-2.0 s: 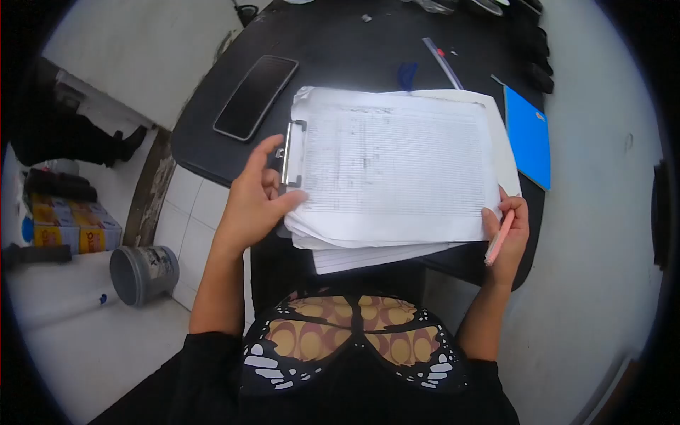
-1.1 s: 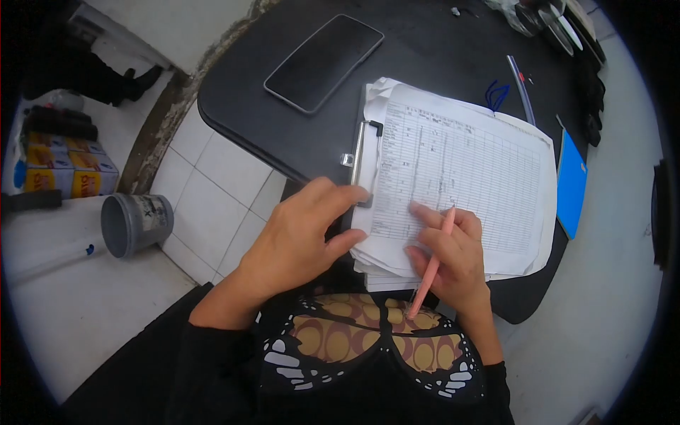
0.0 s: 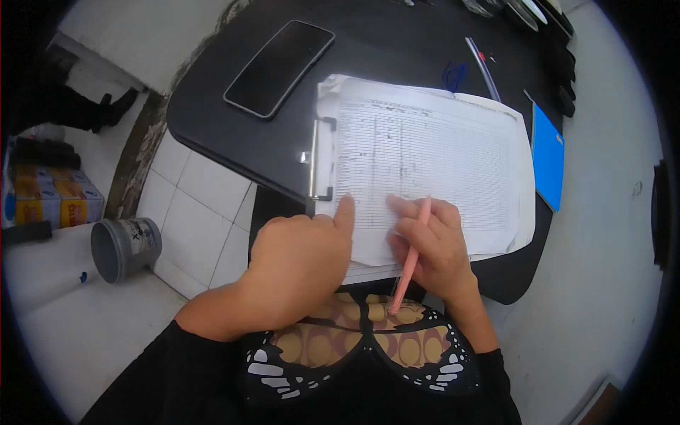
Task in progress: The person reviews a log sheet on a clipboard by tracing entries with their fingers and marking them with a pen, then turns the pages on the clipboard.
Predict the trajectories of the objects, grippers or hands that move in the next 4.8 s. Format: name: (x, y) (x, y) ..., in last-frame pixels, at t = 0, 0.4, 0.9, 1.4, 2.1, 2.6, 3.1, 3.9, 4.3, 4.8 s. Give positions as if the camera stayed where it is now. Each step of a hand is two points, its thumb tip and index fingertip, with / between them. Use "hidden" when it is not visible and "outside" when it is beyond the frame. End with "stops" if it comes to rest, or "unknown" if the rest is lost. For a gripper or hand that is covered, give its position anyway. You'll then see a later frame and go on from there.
pink pen: (411, 255) (438, 254) (439, 255) (495, 217) (476, 211) (468, 215) stops
left hand: (337, 248)/(342, 206) (354, 246)/(359, 204) (398, 259)/(399, 202) (400, 270)/(404, 202) (395, 271)/(402, 202) stops
right hand: (397, 241)/(401, 232) (422, 240)/(435, 232) (423, 240)/(437, 234) (491, 181)/(440, 172) (431, 187)/(442, 200) (419, 187)/(430, 203) stops

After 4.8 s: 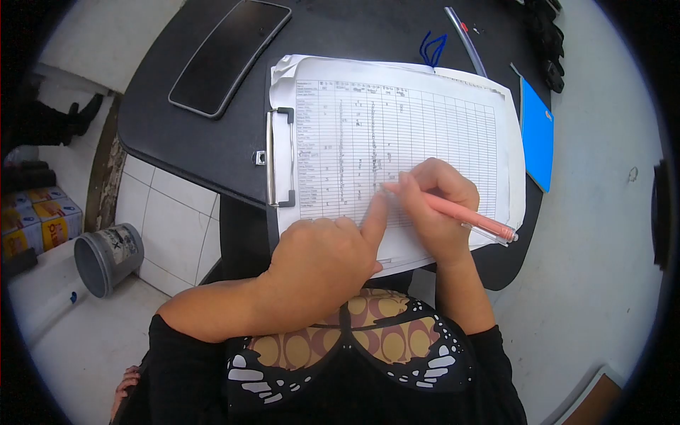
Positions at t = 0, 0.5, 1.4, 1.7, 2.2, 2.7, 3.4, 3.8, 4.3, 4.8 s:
pink pen: (450, 209) (452, 210) (455, 209) (454, 208) (461, 209) (459, 209) (472, 194) (515, 243) (561, 291) (551, 336)
left hand: (373, 273)/(378, 199) (375, 271)/(379, 198) (372, 272)/(378, 201) (374, 271)/(378, 200) (376, 272)/(380, 202) (376, 272)/(379, 201) (378, 271)/(377, 200) (373, 270)/(375, 212) (285, 234)/(277, 210) (251, 106)/(250, 99)
right hand: (395, 179)/(410, 198) (396, 179)/(411, 196) (403, 179)/(413, 196) (402, 178)/(414, 196) (414, 178)/(423, 197) (408, 176)/(422, 198) (431, 167)/(435, 172) (489, 206)/(499, 199) (551, 262)/(543, 261) outside

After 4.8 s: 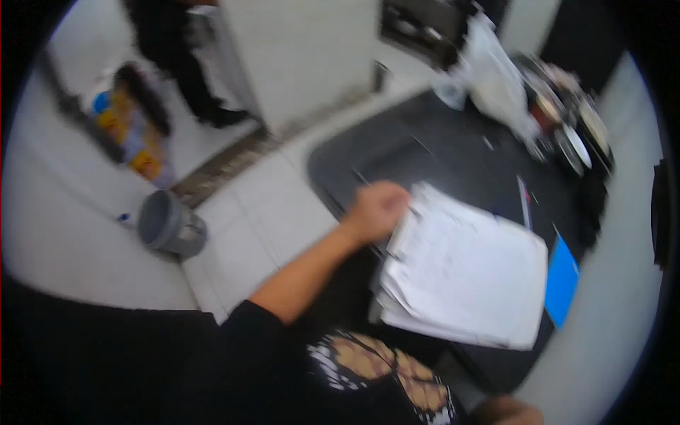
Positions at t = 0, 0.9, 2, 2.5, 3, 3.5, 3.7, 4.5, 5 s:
pink pen: (539, 402) outside (505, 247) (498, 250) (498, 250) (501, 251) stops
left hand: (403, 200)/(403, 196) (413, 230)/(419, 216) (429, 294)/(446, 260) stops
right hand: outside outside (482, 232)/(486, 239) (479, 234)/(482, 240) (482, 232)/(482, 243) (482, 234)/(486, 242) (482, 238)/(485, 246) stops

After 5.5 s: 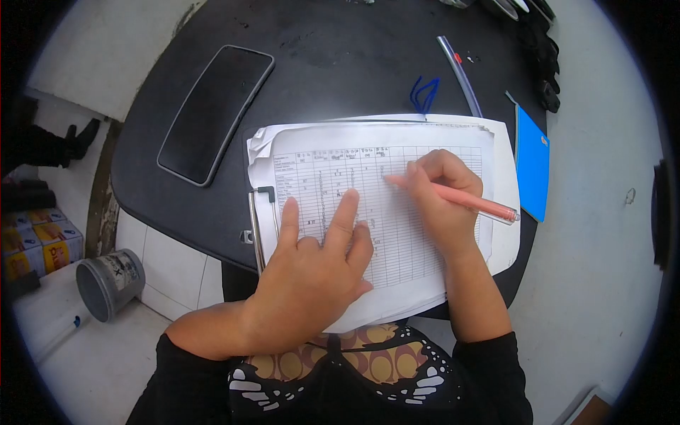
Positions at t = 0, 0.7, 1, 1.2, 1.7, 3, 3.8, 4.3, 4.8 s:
pink pen: (453, 195) (455, 197) (452, 197) (453, 197) (454, 199) (455, 208) stops
right hand: (404, 170)/(414, 185) (410, 171)/(418, 188) (403, 171)/(413, 187) (406, 173)/(416, 189) (409, 174)/(416, 190) (413, 182)/(419, 197) stops

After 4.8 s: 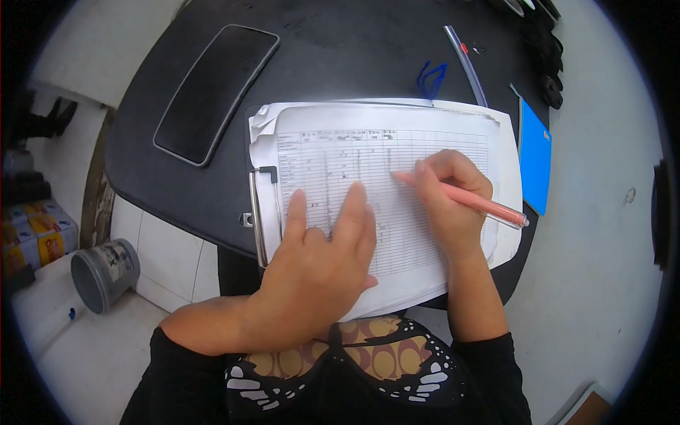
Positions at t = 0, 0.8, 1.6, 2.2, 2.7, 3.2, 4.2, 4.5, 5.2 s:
right hand: (415, 168)/(422, 183) (419, 171)/(424, 186) (420, 171)/(426, 186) (421, 173)/(426, 191) (417, 174)/(424, 191) (416, 175)/(424, 192) (419, 180)/(425, 196) stops

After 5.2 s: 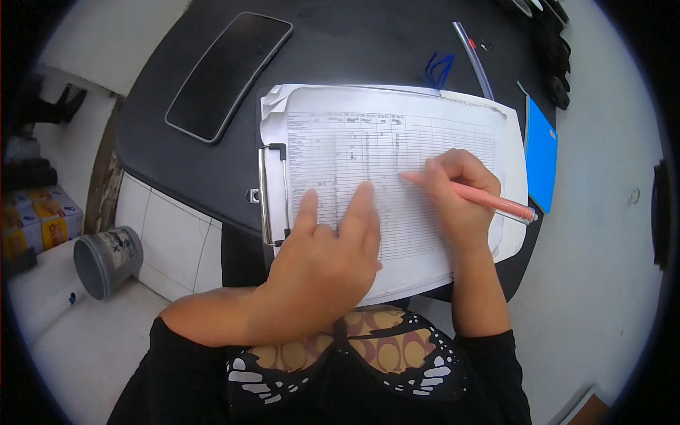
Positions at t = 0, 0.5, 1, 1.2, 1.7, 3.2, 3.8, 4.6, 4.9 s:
pink pen: (467, 192) (471, 193) (468, 193) (466, 195) (468, 196) (477, 205) (471, 204) stops
left hand: (369, 267)/(364, 214) (370, 268)/(366, 215) (372, 267)/(366, 213) (372, 268)/(366, 213) (370, 268)/(366, 215) (370, 294)/(369, 221) (368, 293)/(368, 222) (366, 286)/(368, 220) (364, 286)/(367, 219)
right hand: (425, 166)/(431, 183) (428, 165)/(433, 182) (423, 165)/(432, 184) (419, 167)/(430, 184) (423, 167)/(430, 186) (433, 184)/(441, 171) (425, 181)/(434, 193) stops

